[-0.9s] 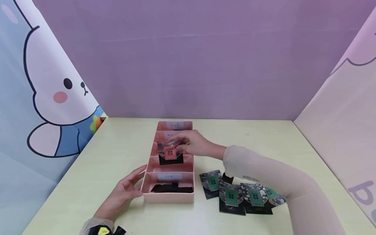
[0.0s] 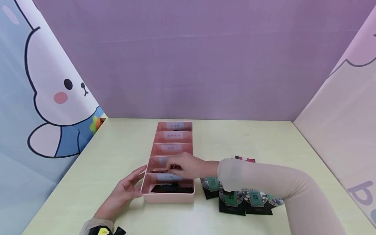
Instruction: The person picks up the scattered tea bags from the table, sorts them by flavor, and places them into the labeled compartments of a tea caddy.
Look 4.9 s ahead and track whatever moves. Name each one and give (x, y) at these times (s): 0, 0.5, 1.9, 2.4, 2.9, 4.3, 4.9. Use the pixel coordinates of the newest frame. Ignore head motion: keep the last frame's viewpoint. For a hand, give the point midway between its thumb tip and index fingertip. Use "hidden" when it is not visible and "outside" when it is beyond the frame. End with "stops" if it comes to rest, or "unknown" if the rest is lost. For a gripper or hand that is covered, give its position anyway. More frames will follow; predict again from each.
right hand: (168, 173) (170, 177) (190, 164) (212, 160) (232, 160) (245, 162) (248, 159)

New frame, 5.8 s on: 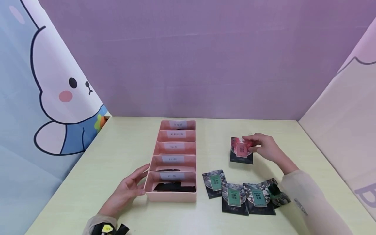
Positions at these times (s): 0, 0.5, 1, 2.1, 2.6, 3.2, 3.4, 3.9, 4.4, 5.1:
black tea bag with red label: (241, 150) (230, 141) (218, 136) (186, 148) (181, 166) (179, 169) (180, 168) (180, 170) (180, 170) (184, 169)
right hand: (246, 144) (234, 134) (222, 129) (191, 143) (186, 163) (187, 175) (187, 176) (187, 174) (188, 173) (204, 165)

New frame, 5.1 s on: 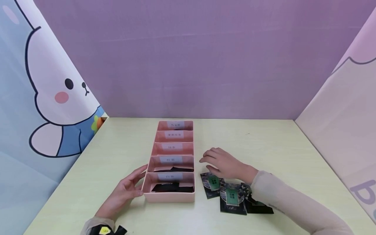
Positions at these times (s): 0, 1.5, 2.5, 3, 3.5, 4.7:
black tea bag with green label: (213, 184) (212, 180) (215, 168) (216, 161) (214, 152) (191, 136)
right hand: (202, 165) (210, 179) (215, 160) (217, 153) (216, 144) (196, 129)

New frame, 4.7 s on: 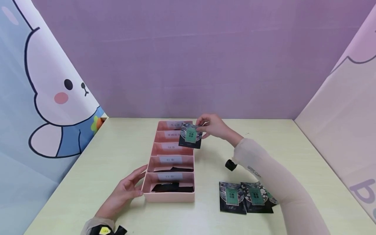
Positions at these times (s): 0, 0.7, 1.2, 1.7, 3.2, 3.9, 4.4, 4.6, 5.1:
black tea bag with green label: (190, 136) (173, 145) (170, 153) (168, 154) stops
right hand: (195, 129) (178, 139) (175, 153) (175, 157) (198, 149) (221, 160) (225, 180) (227, 188) (229, 193)

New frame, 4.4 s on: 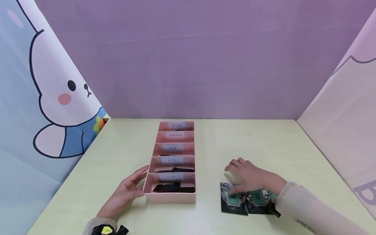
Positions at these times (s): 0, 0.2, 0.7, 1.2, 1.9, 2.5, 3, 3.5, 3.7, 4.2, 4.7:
black tea bag with green label: (234, 198) (233, 198) (232, 195) (228, 185) (223, 169) (215, 150) (204, 138) (193, 133) (187, 136) (180, 145) (179, 152)
right hand: (226, 181) (228, 189) (229, 194) (225, 182) (223, 162) (215, 144) (206, 132) (196, 128) (190, 130) (183, 141) (183, 153)

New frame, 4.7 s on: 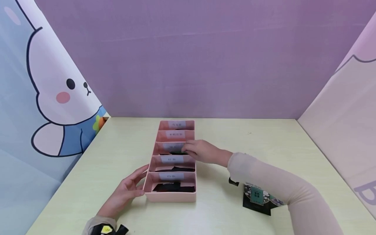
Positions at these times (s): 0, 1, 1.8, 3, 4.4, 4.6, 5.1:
black tea bag with teal label and white flowers: (257, 196) (257, 196) (257, 196) (257, 196) (256, 197) (255, 194) (250, 185)
right hand: (183, 152) (186, 157) (204, 151) (246, 175) (251, 189) (251, 185) (249, 176)

